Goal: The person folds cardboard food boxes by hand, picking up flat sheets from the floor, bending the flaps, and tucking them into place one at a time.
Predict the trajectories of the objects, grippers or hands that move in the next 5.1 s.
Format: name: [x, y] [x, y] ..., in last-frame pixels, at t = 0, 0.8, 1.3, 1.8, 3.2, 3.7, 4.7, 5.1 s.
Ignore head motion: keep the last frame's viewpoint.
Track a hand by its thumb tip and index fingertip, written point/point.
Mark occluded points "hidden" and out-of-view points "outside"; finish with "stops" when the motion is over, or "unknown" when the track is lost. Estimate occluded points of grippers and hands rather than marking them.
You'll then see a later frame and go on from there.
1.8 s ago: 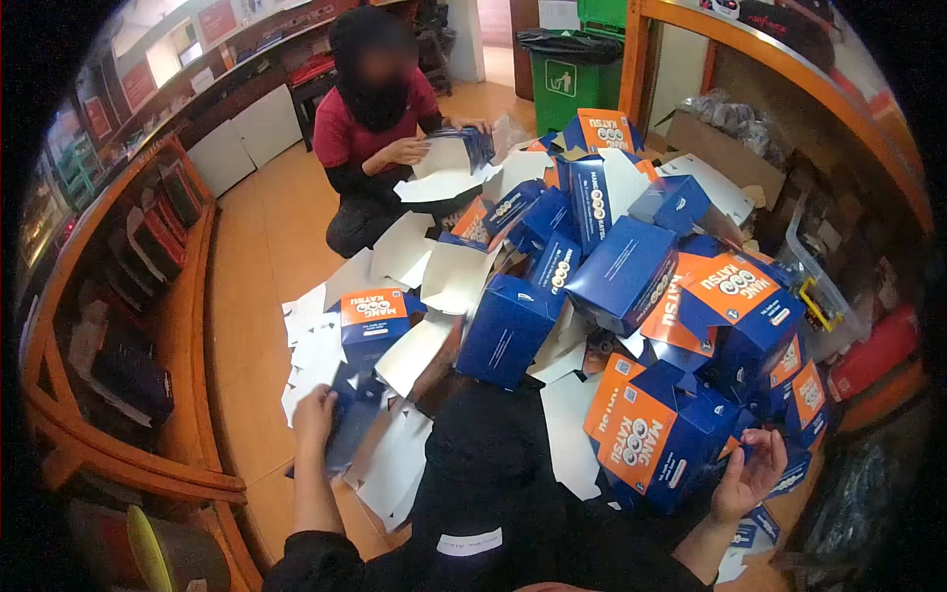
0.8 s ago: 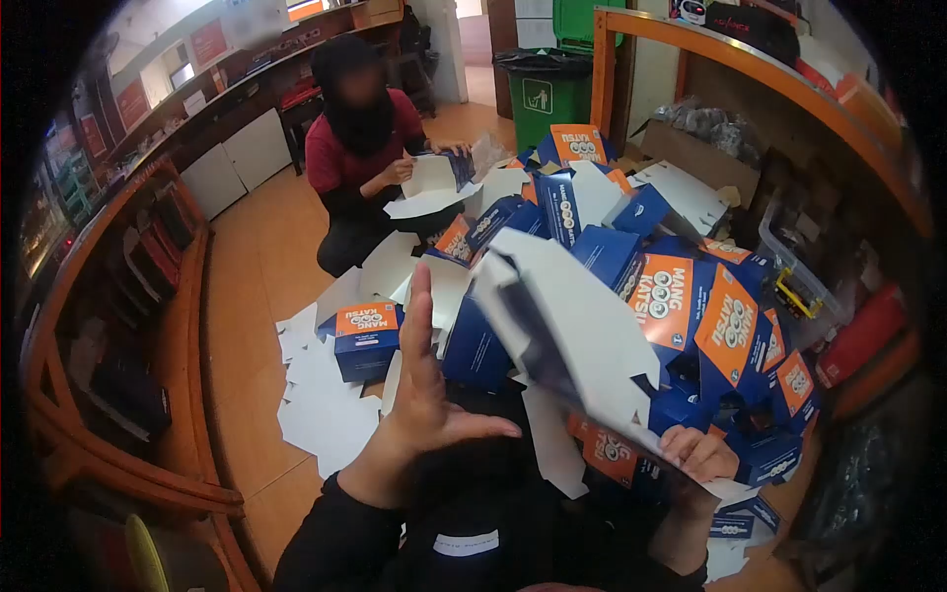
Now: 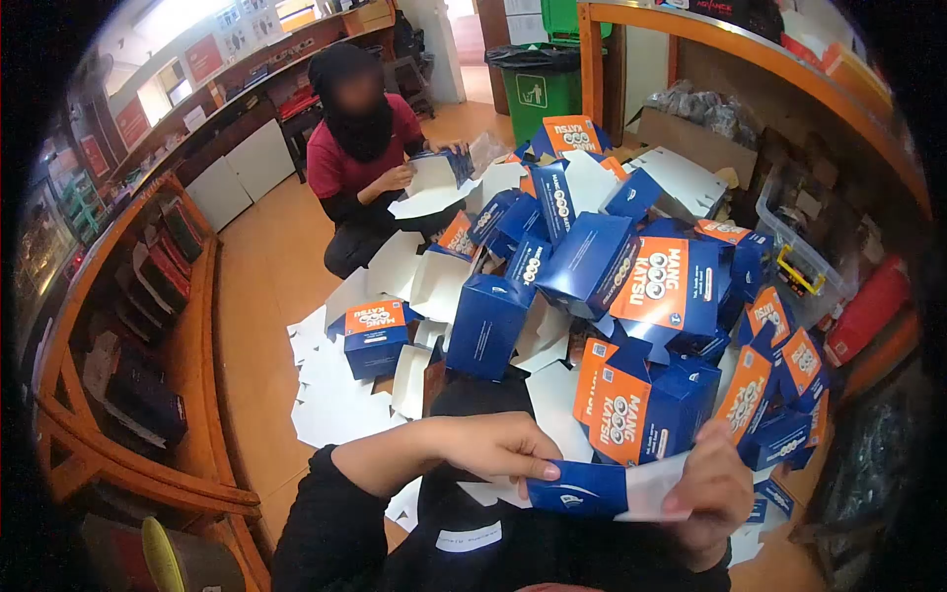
blue and orange cardboard food box: [592, 487] [574, 487] [570, 494] [537, 341] [535, 383] [517, 372] [591, 441] [576, 442]
left hand: [558, 475]/[546, 489] [586, 481]/[595, 488] [582, 484]/[599, 486] [496, 369]/[479, 309] [551, 460]/[574, 407] [429, 343]/[489, 330] [548, 470]/[584, 429] [558, 456]/[567, 433]
right hand: [652, 518]/[660, 499] [594, 514]/[586, 480] [583, 519]/[568, 473] [543, 491]/[533, 470] [579, 446]/[628, 368] [577, 469]/[589, 449] [609, 439]/[618, 408] [616, 434]/[628, 377]

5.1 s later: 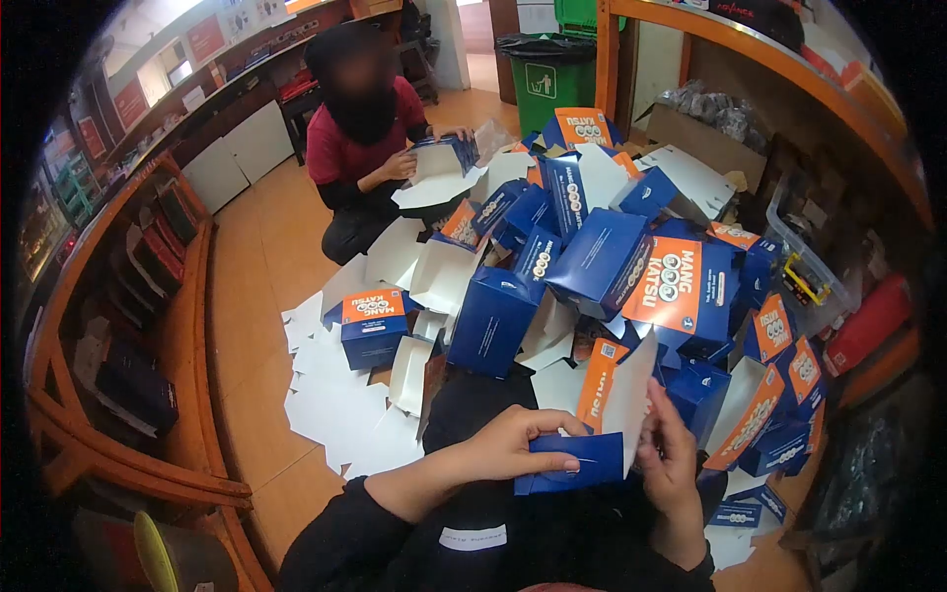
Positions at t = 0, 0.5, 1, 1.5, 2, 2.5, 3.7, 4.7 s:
blue and orange cardboard food box: [589, 448] [583, 451] [593, 449] [584, 415] [559, 403] [537, 398] [641, 224] [641, 224]
blue and orange cardboard food box: hidden hidden hidden hidden [374, 444] [374, 444] [374, 444] [396, 445]
left hand: [575, 465]/[583, 441] [573, 450]/[581, 441] [577, 447]/[594, 439] [555, 414]/[572, 385] [575, 425]/[575, 380] [558, 428]/[566, 381] [424, 473]/[401, 435] [379, 474]/[373, 474]
right hand: [639, 446]/[649, 385] [612, 471]/[628, 429] [601, 460]/[613, 433] [598, 480]/[618, 428] [595, 478]/[602, 422] [568, 415]/[575, 370] [644, 370]/[657, 340] [682, 396]/[694, 375]

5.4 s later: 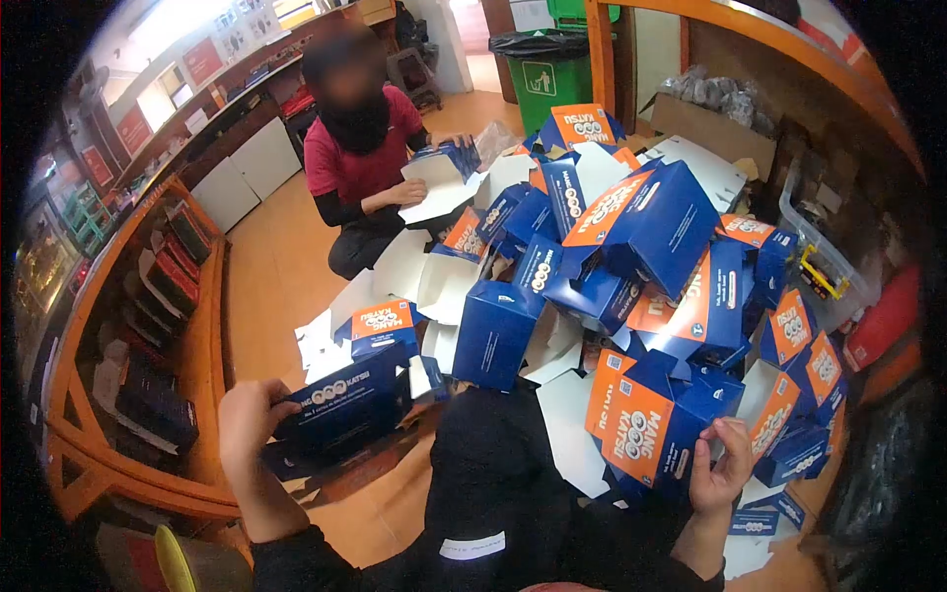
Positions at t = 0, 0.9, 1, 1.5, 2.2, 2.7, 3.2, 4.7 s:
blue and orange cardboard food box: [343, 410] [327, 424] [312, 422] [313, 398] [540, 370] [517, 390] [477, 514] [500, 408]
left hand: [294, 410]/[283, 403] [257, 390]/[251, 391] [242, 394]/[232, 396] [258, 386]/[251, 396] [511, 476]/[516, 461] [470, 464]/[488, 452] [411, 490]/[417, 488] [524, 453]/[521, 402]
right hand: [702, 440]/[716, 424] [701, 445]/[712, 428] [701, 446]/[713, 428] [695, 447]/[708, 429] [603, 471]/[591, 461] [600, 505]/[611, 486] outside [541, 508]/[541, 449]

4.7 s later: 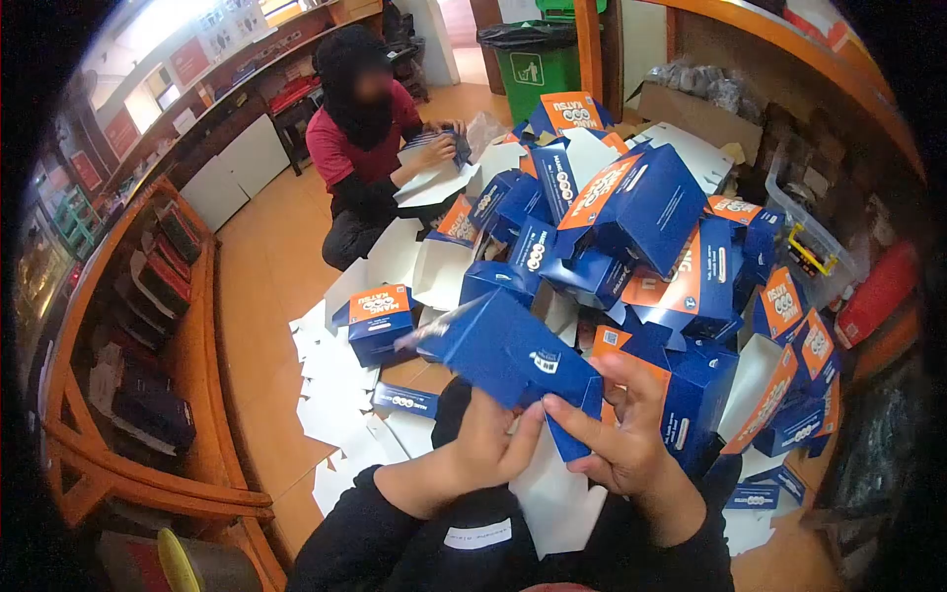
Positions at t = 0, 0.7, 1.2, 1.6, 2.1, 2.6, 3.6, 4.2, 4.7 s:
blue and orange cardboard food box: [511, 370] [506, 383] [460, 330] [562, 366] [567, 392] [561, 411] [485, 365] [510, 375] [689, 310]
left hand: [537, 413]/[532, 361] [567, 442]/[586, 389] [403, 310]/[412, 274] [473, 422]/[496, 411] [499, 413]/[532, 374] [524, 388]/[538, 384] [501, 370]/[510, 346] [525, 384]/[523, 346] [514, 427]/[534, 410]
right hand: [558, 466]/[556, 404] [537, 437]/[553, 379] [532, 448]/[515, 389] [533, 381]/[532, 362] [562, 379]/[552, 350] [543, 416]/[545, 390] [517, 400]/[507, 371] [526, 394]/[529, 355] [742, 328]/[812, 299]

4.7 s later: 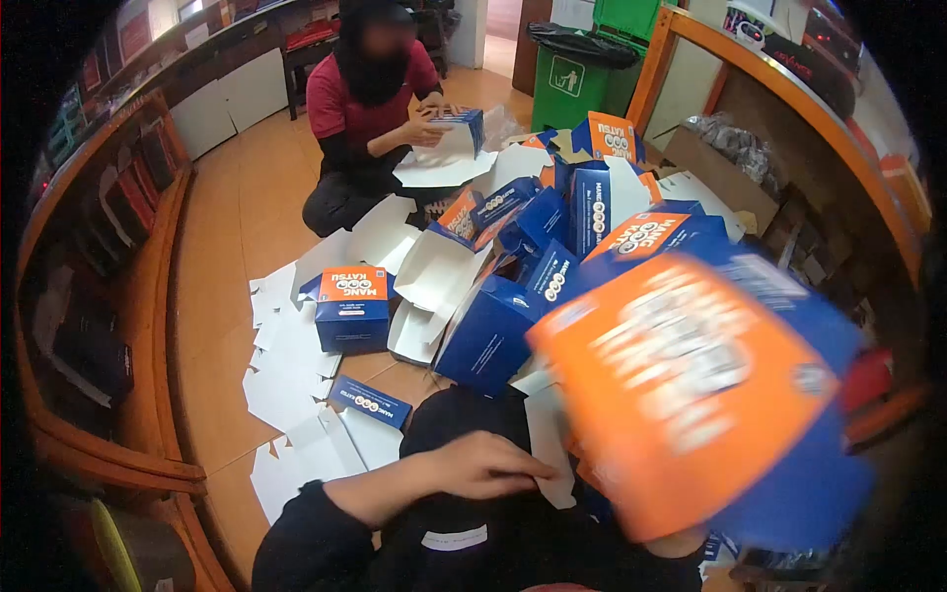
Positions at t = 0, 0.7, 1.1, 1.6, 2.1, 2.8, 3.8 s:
blue and orange cardboard food box: [710, 392] [759, 376] stops
blue and orange cardboard food box: [299, 465] [299, 465] [309, 468] [462, 441] [353, 447] [353, 447] [346, 431]
left hand: [526, 486]/[551, 472] [385, 510]/[355, 467] [345, 481]/[344, 475] [494, 518]/[488, 498] [454, 513]/[458, 442] [380, 531]/[371, 478] [371, 494]/[367, 491]
right hand: [793, 455]/[848, 445] [732, 434]/[754, 423] [736, 456]/[754, 449] [530, 510]/[527, 477] [551, 504]/[545, 492] [575, 510]/[572, 496] [647, 515]/[648, 507]

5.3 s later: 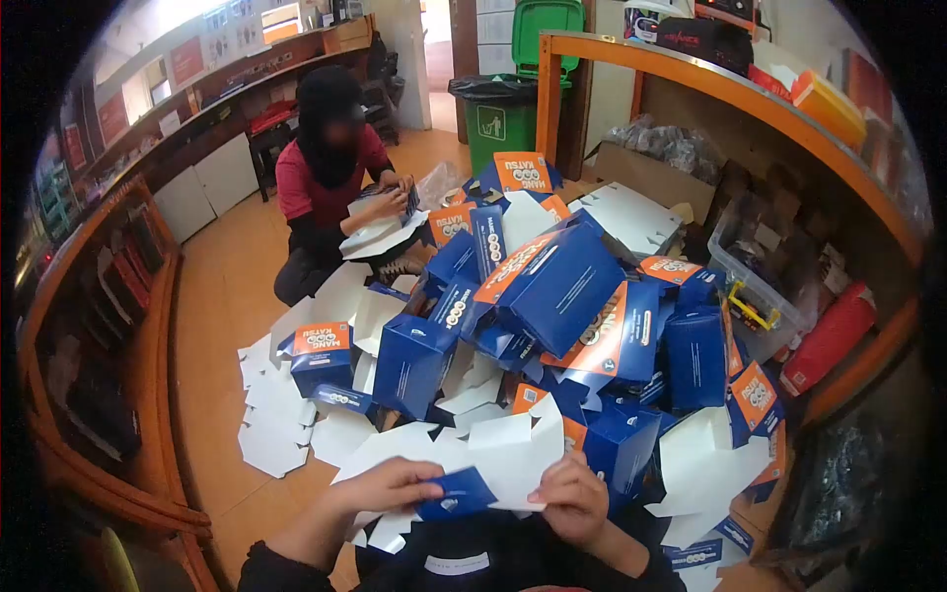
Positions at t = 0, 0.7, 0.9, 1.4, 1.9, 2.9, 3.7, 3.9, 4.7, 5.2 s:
blue and orange cardboard food box: [459, 471] [343, 502] [334, 415] [450, 457] [434, 456] [477, 481] [486, 500] [495, 491] [485, 504] [425, 449]
left hand: [439, 493]/[441, 498] [422, 495]/[446, 489] [346, 426]/[349, 388] [520, 493]/[525, 468] [505, 542]/[533, 489] [516, 561]/[525, 544] [508, 518]/[513, 508] [510, 501]/[515, 496] [510, 507]/[530, 499] [491, 476]/[489, 437]
right hand: [529, 503]/[530, 494] [434, 546]/[412, 495] [425, 552]/[396, 529] [540, 526]/[558, 454] [534, 521]/[593, 444] [532, 501]/[548, 495] [544, 511]/[550, 484] [538, 522]/[554, 495] [519, 524]/[513, 493] [487, 520]/[492, 483]

